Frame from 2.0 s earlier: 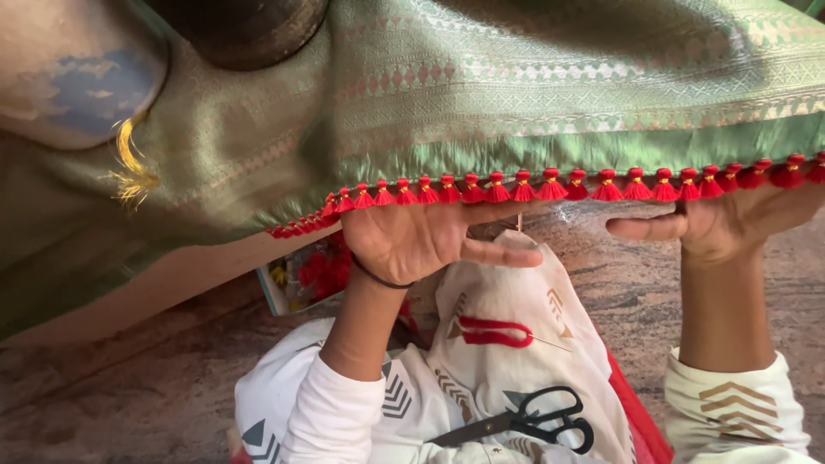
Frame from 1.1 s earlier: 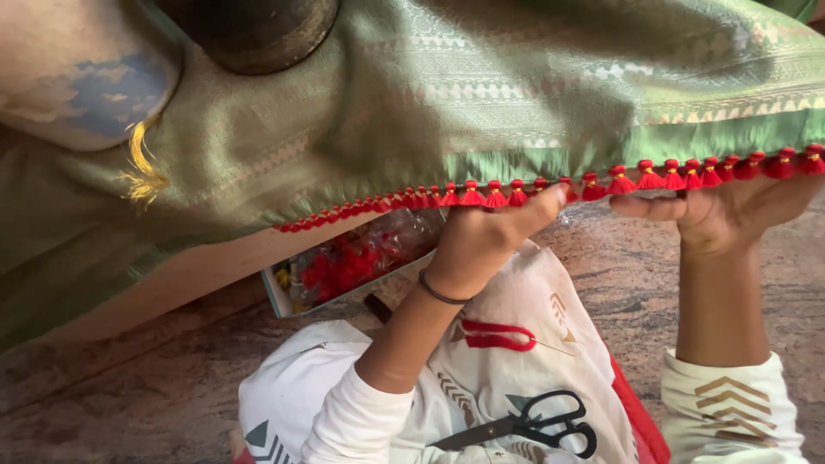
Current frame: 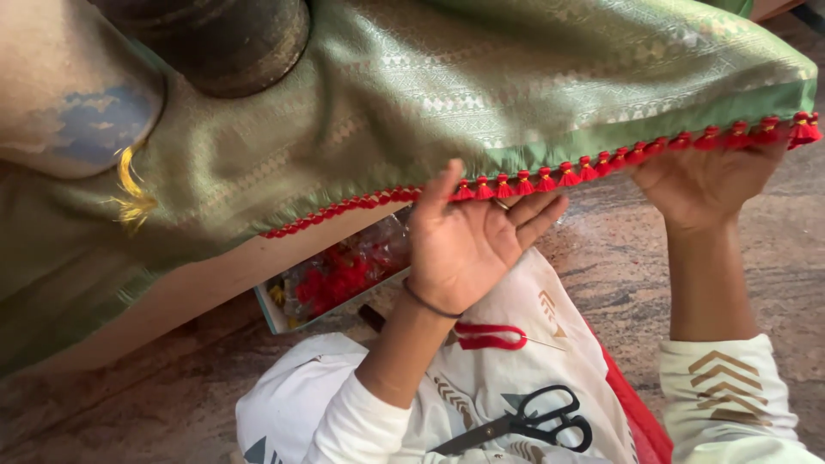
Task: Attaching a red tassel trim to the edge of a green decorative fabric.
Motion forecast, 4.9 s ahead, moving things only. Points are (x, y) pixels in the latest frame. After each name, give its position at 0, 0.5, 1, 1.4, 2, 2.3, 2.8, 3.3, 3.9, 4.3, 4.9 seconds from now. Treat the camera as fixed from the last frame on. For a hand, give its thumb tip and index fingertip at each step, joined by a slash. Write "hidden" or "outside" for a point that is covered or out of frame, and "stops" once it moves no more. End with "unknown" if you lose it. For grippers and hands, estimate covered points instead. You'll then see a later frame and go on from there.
left hand: (442, 163)/(521, 153) (569, 202)/(564, 192) (455, 168)/(531, 150) (507, 163)/(531, 161) (550, 188)/(555, 174) (492, 145)/(520, 135) (474, 145)/(535, 125) (443, 165)/(516, 138) (398, 184)/(466, 158) (374, 199)/(441, 170) (349, 207)/(424, 176)
right hand: (801, 97)/(705, 49) outside/(781, 63) outside/(766, 60) outside/(754, 68) outside/(753, 95) outside/(766, 89) outside/(794, 78) outside/(752, 106) (740, 164)/(653, 151) (810, 167)/(701, 119) outside/(733, 116)

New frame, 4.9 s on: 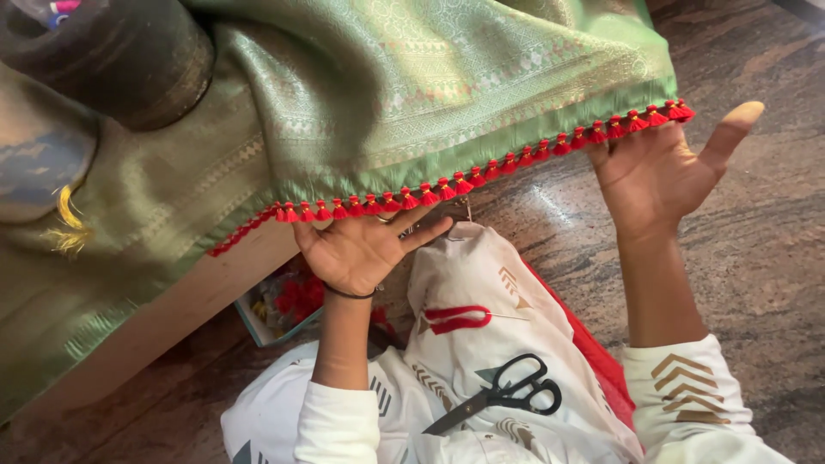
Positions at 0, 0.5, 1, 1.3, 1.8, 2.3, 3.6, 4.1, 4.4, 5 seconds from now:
green brocade fabric with red tassel trim: (335, 110) (322, 114) (280, 149) (252, 162) (258, 151) (263, 136) (294, 123) (297, 101) stops
left hand: (293, 211)/(357, 172) (298, 204)/(357, 169) (312, 202)/(380, 181) (326, 206)/(389, 184) (325, 196)/(393, 169) (303, 192)/(341, 167) (413, 172)/(420, 166) (419, 168)/(427, 164) (418, 164)/(424, 160) (439, 176)/(442, 169)
right hand: (762, 115)/(647, 75) (786, 121)/(694, 82) unknown

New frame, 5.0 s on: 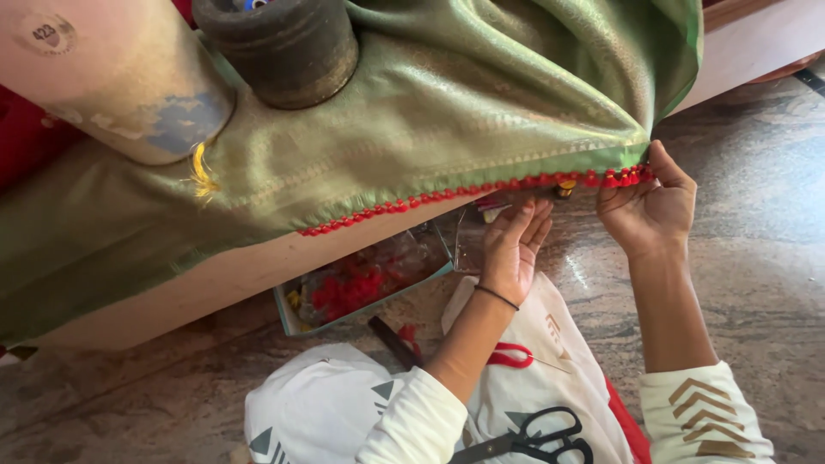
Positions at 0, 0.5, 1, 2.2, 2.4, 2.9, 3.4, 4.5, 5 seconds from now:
green brocade fabric with red tassel trim: (412, 113) (414, 111) (423, 105) (427, 112) (423, 113) (437, 112) (440, 108) (453, 91) (461, 91)
left hand: (524, 206)/(527, 200) (547, 199)/(543, 191) (533, 205)/(529, 199) (563, 195)/(562, 179) (576, 198)/(571, 182) (592, 208)/(586, 193) (514, 198)/(511, 191) (578, 196)/(589, 191) (545, 195)/(558, 190)
right hand: (660, 144)/(641, 133) (662, 143)/(641, 133) (664, 145)/(642, 137) (647, 170)/(620, 160) (670, 168)/(643, 166) (712, 180)/(660, 174) (734, 206)/(662, 177) (725, 218)/(672, 197) (790, 239)/(719, 212)

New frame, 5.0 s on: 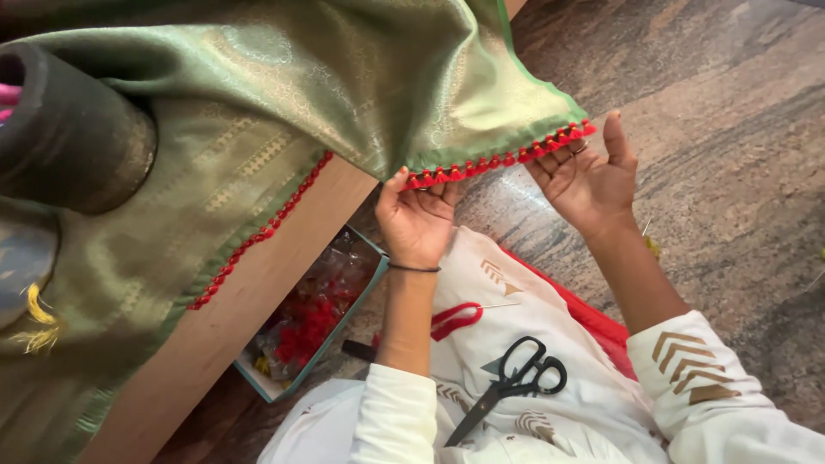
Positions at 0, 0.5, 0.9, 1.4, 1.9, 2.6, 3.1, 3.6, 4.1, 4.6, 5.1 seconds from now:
green brocade fabric with red tassel trim: (264, 116) (274, 114) (276, 120) (284, 120) (280, 126) (264, 131) (252, 128) (251, 127) (260, 131) stops
left hand: (401, 175)/(410, 165) (411, 185)/(428, 164) (495, 156)/(548, 146) (460, 166)/(500, 133) (488, 161)/(489, 155) (487, 144)/(498, 135) (455, 151)/(484, 126) (435, 159)/(483, 126) (419, 172)/(458, 132) (423, 170)/(458, 142) (422, 165)/(435, 150)
right hand: (620, 114)/(557, 116) (595, 126)/(577, 126) (595, 129)/(570, 135) (612, 109)/(592, 115) (632, 99)/(612, 102) (612, 97)/(595, 99) (629, 85)/(606, 86) (550, 106)/(518, 111) (586, 81)/(558, 86) (547, 114)/(534, 113) (572, 71)/(543, 81)

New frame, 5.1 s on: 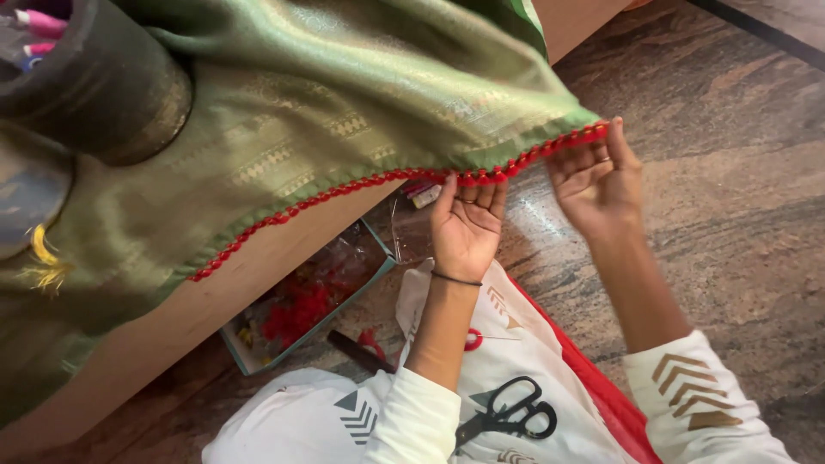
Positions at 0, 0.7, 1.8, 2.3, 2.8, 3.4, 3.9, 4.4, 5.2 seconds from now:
green brocade fabric with red tassel trim: (297, 110) (291, 115) (224, 159) (236, 154) (240, 154) (252, 148) (253, 149) (231, 153) (239, 165)
left hand: (444, 179)/(460, 167) (351, 180)/(358, 173) (222, 265)/(278, 221) (315, 224)/(323, 214) (344, 222)/(351, 213) (362, 207)/(367, 203) (387, 218)/(384, 205) (215, 247)/(244, 201) (302, 240)/(313, 242)
right hand: (616, 123)/(583, 125) (575, 95)/(561, 95) (394, 184)/(337, 204) (402, 157)/(385, 157) (413, 152)/(397, 153) (415, 163)/(402, 163) (413, 160)/(401, 160) (409, 158)/(400, 163) (410, 154)/(407, 160)

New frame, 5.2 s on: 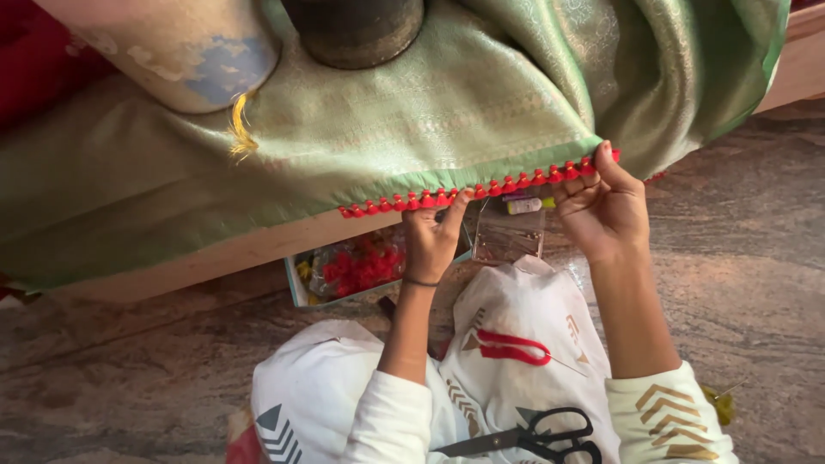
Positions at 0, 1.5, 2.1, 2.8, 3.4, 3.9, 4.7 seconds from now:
green brocade fabric with red tassel trim: (438, 101) (436, 101) (442, 99) (426, 103) (417, 110) (418, 112) (425, 106)
left hand: (468, 191)/(469, 197) (434, 198)/(442, 195) (474, 191)/(478, 189) (368, 212)/(422, 188) (355, 216)/(405, 193) (342, 218)/(394, 198) (451, 195)/(461, 199)
right hand: (607, 146)/(603, 150) (608, 143)/(596, 141) (601, 147)/(589, 144) (594, 142)/(582, 137) (596, 142)/(580, 135) (603, 141)/(588, 135) (528, 194)/(517, 205)

